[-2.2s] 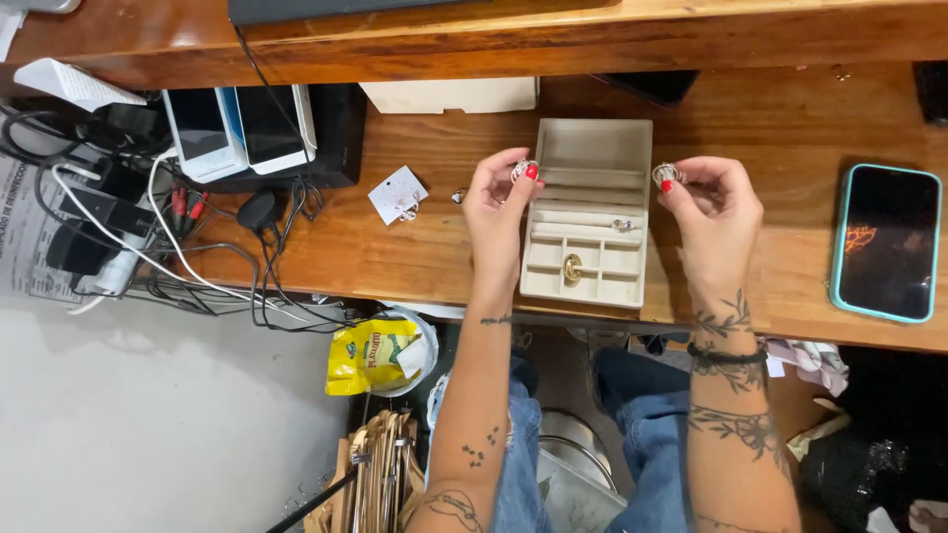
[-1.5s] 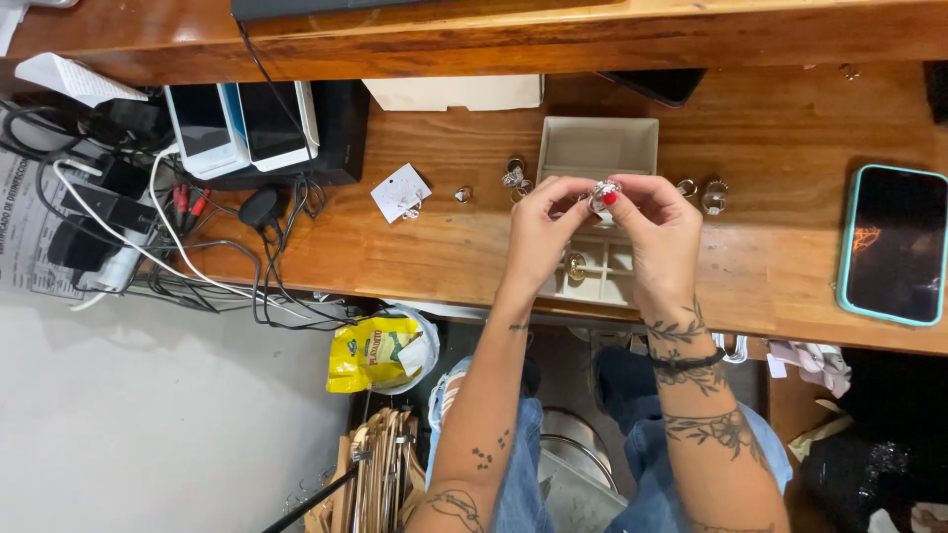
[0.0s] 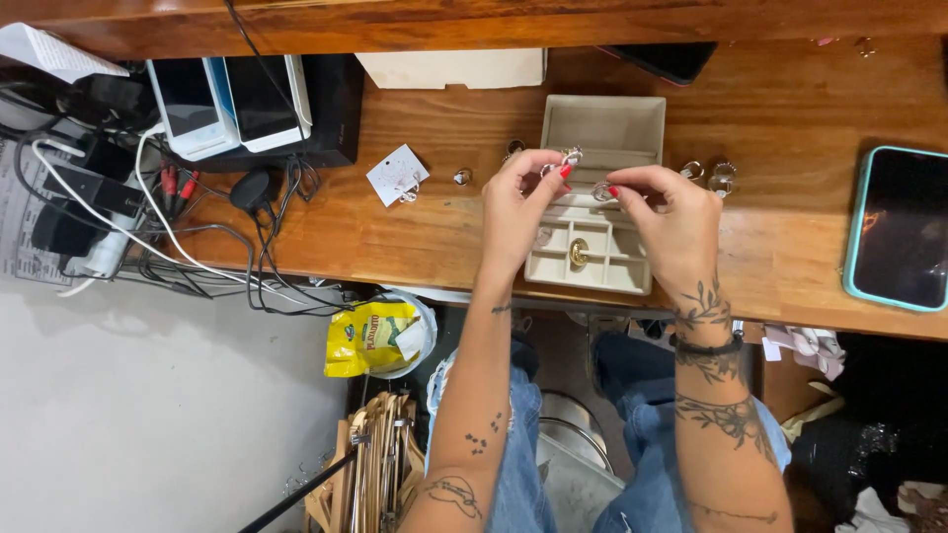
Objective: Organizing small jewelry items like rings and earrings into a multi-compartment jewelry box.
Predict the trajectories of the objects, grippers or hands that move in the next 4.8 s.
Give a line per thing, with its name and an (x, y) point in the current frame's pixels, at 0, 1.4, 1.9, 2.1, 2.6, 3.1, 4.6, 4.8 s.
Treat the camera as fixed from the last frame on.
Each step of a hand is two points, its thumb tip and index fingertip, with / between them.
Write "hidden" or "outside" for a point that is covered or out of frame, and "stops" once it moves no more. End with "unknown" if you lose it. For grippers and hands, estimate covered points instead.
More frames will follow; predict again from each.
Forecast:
thin silver ring: (542, 237) (542, 237) (542, 237) (542, 237) (541, 233) (540, 224) (599, 206) (604, 209)
ornate silver ring: (572, 155) (528, 148) (515, 159) hidden hidden hidden hidden hidden
silver band ring: (603, 191) (684, 189) (635, 176) (684, 165) stops
slim textured silver ring: hidden hidden hidden hidden hidden (540, 165) (567, 161) (552, 156)
left hand: (564, 169)/(565, 158) (528, 167)/(530, 162) (601, 190)/(604, 172) (515, 176)/(515, 161) (525, 174)/(525, 163) (540, 171)/(543, 169) (567, 166)/(566, 162) (548, 161)/(550, 157)
right hand: (615, 187)/(607, 175) (700, 175)/(702, 161) (630, 181)/(634, 157) (684, 176)/(690, 151) (552, 221)/(553, 216) (546, 221)/(551, 216) (602, 200)/(612, 210) (611, 211)/(616, 208)

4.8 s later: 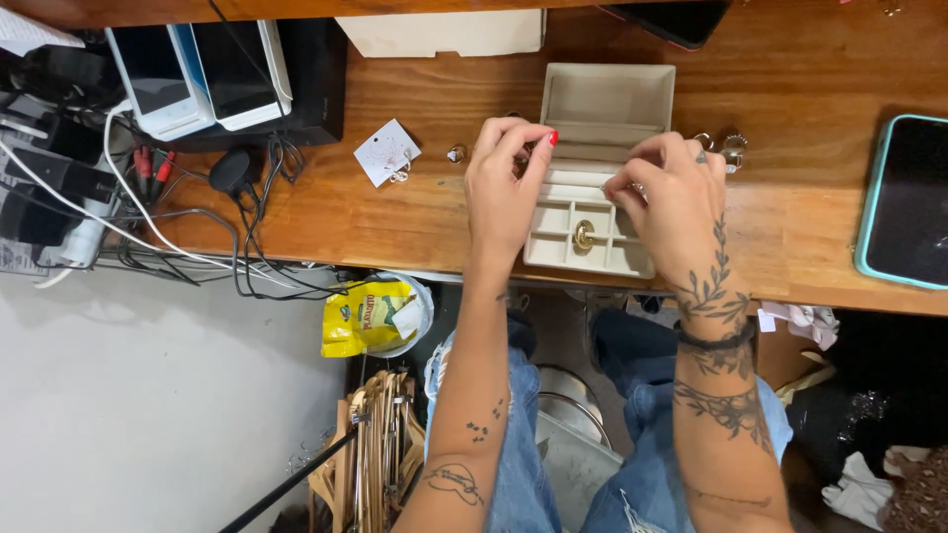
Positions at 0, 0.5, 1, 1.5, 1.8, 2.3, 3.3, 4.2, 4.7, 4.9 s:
slim textured silver ring: (552, 133) (579, 161) (610, 155) (619, 162) (591, 186) (592, 188) hidden (588, 185) stops
ring with pink stones: hidden (693, 155) (685, 146) (688, 160) (691, 169) (691, 169) (625, 183) (560, 183) stops
left hand: (548, 139)/(550, 135) (576, 168)/(577, 163) (603, 163)/(608, 152) (611, 167)/(614, 160) (584, 185)/(584, 178) (584, 191)/(582, 186) (617, 185)/(621, 178) (528, 175)/(537, 183) (544, 177)/(549, 168) (469, 124)/(470, 117)
right hand: (615, 192)/(620, 189) (688, 157)/(702, 137) (685, 139)/(690, 127) (644, 149)/(655, 128) (742, 117)/(731, 110) (724, 135)/(732, 137) (634, 186)/(637, 186) (761, 123)/(763, 106) (728, 138)/(732, 112) (703, 152)/(713, 128)

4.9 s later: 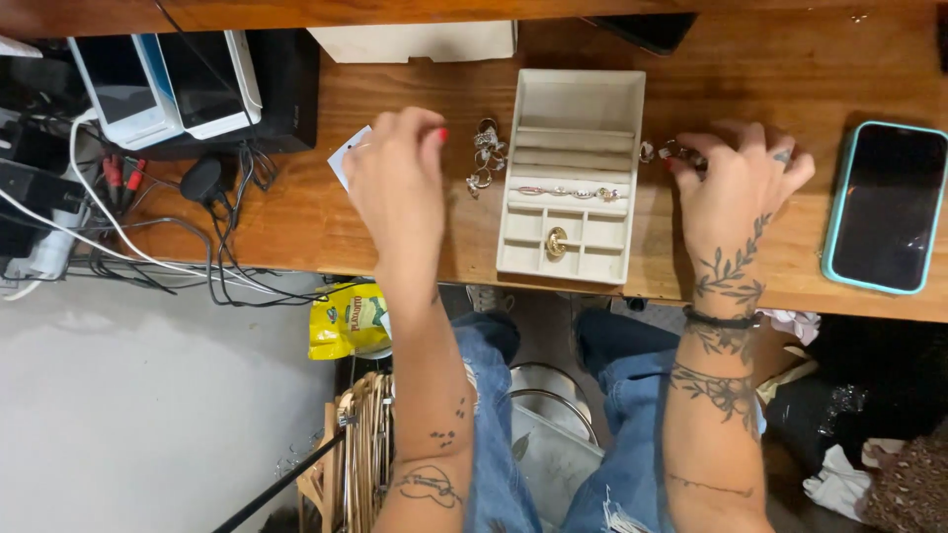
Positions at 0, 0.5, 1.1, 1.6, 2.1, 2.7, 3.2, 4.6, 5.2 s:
silver band ring: (671, 150) (666, 149) (596, 173) (601, 179) (601, 179) (586, 163) (576, 181) hidden hidden
silver ring with small setting: (477, 182) (477, 182) (477, 182) (477, 182) (477, 182) (477, 182) (477, 182) (567, 174) (552, 177)
left hand: (437, 132)/(438, 125) (468, 191)/(468, 161) (501, 173)/(495, 169) (568, 160)/(567, 157) (584, 161)/(580, 157) (584, 158)/(578, 155) (433, 132)/(438, 131) (578, 180)/(565, 171) (551, 185)/(550, 174)
right hand: (675, 157)/(684, 133) (663, 154)/(681, 138) (600, 177)/(602, 169) (618, 185)/(609, 180) (620, 180)/(613, 187) (583, 166)/(587, 146) (571, 178)/(577, 174) (580, 175)/(574, 164) (564, 178)/(561, 173)

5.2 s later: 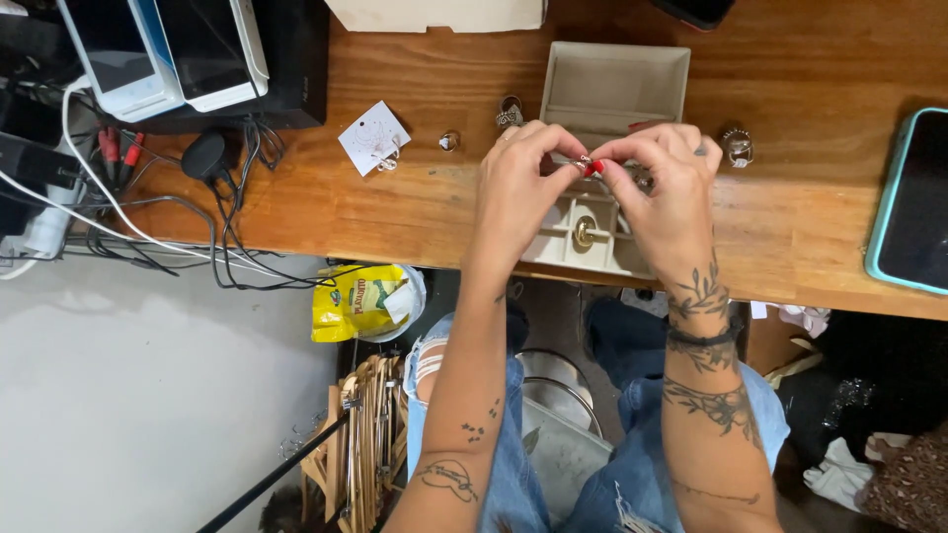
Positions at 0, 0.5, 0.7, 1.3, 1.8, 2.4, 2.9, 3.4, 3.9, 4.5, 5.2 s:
silver ring with pale gem: hidden hidden hidden (684, 134) (701, 113) (653, 132) (561, 147) (539, 163) (555, 155) stops
round silver ring: hidden hidden hidden hidden (516, 140) (523, 138) (521, 141) (519, 142) (524, 135) (587, 117) (649, 155)
left hand: (584, 170)/(583, 159) (590, 161)/(588, 154) (585, 163)/(583, 160) (496, 127)/(495, 121) (493, 142)/(486, 126) (513, 139)/(511, 130) (513, 133)/(503, 124) (523, 142)/(507, 124) (520, 143)/(506, 127) (597, 134)/(586, 107) (494, 131)/(499, 118)
right hand: (598, 163)/(595, 158) (605, 159)/(605, 152) (601, 162)/(602, 160) (702, 143)/(716, 106) (719, 113)/(703, 102) (646, 133)/(650, 127) (555, 153)/(563, 132) (546, 163)/(555, 159) (671, 73)/(652, 81) (617, 117)/(613, 90) (652, 141)/(660, 143)

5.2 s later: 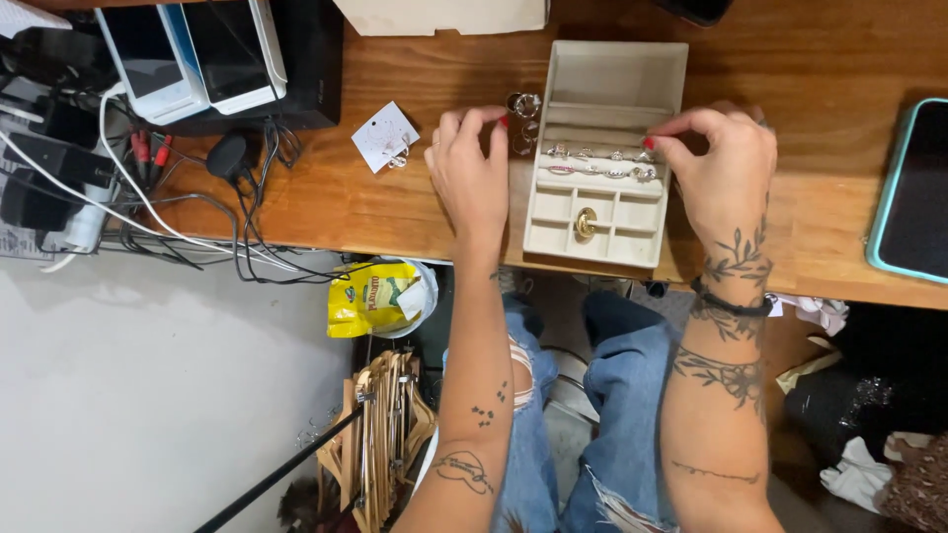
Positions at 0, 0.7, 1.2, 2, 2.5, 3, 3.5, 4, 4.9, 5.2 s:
small silver ring with stone: (447, 134) (447, 134) (447, 134) (447, 134) (447, 134) (447, 134) (447, 134) (447, 134) (469, 134) (565, 118)
decorated silver ring: (527, 132) (554, 128) (621, 143) (616, 147) (611, 141) (612, 145) (607, 140) (606, 135) (587, 142) hidden
left hand: (497, 128)/(502, 116) (548, 124)/(545, 108) (582, 138)/(593, 122) (526, 143)/(517, 121) (525, 144)/(522, 127) (568, 123)/(569, 122) (592, 138)/(591, 137) (581, 126)/(591, 130) (465, 140)/(461, 132) (563, 117)/(557, 116)
right hand: (651, 136)/(658, 138) (654, 115)/(647, 107) (627, 129)/(622, 126) (625, 130)/(632, 141) (619, 119)/(626, 139) (623, 130)/(640, 158) (620, 140)/(623, 147) (620, 141)/(621, 139) (628, 110)/(626, 108) (573, 128)/(570, 119)

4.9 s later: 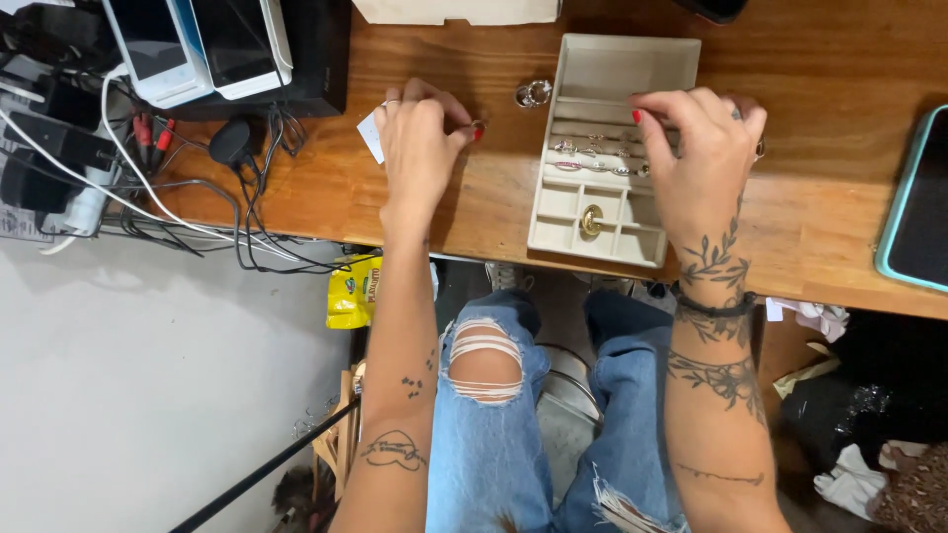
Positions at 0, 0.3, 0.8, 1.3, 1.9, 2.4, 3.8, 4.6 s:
small silver ring with stone: (477, 127) (576, 114) (568, 122) (572, 106) (563, 126) (556, 130) hidden hidden
left hand: (472, 133)/(469, 125) (574, 112)/(568, 111) (556, 119)/(555, 114) (565, 108)/(562, 107) (495, 88)/(496, 72) (516, 90)/(518, 77) (587, 106)/(593, 93) (550, 96)/(554, 83)
right hand: (641, 107)/(638, 105) (584, 124)/(581, 115) (586, 114)/(580, 112) (580, 115)/(582, 97) (569, 130)/(567, 122) (565, 133)/(560, 126) (735, 131)/(771, 107) (699, 107)/(711, 113)

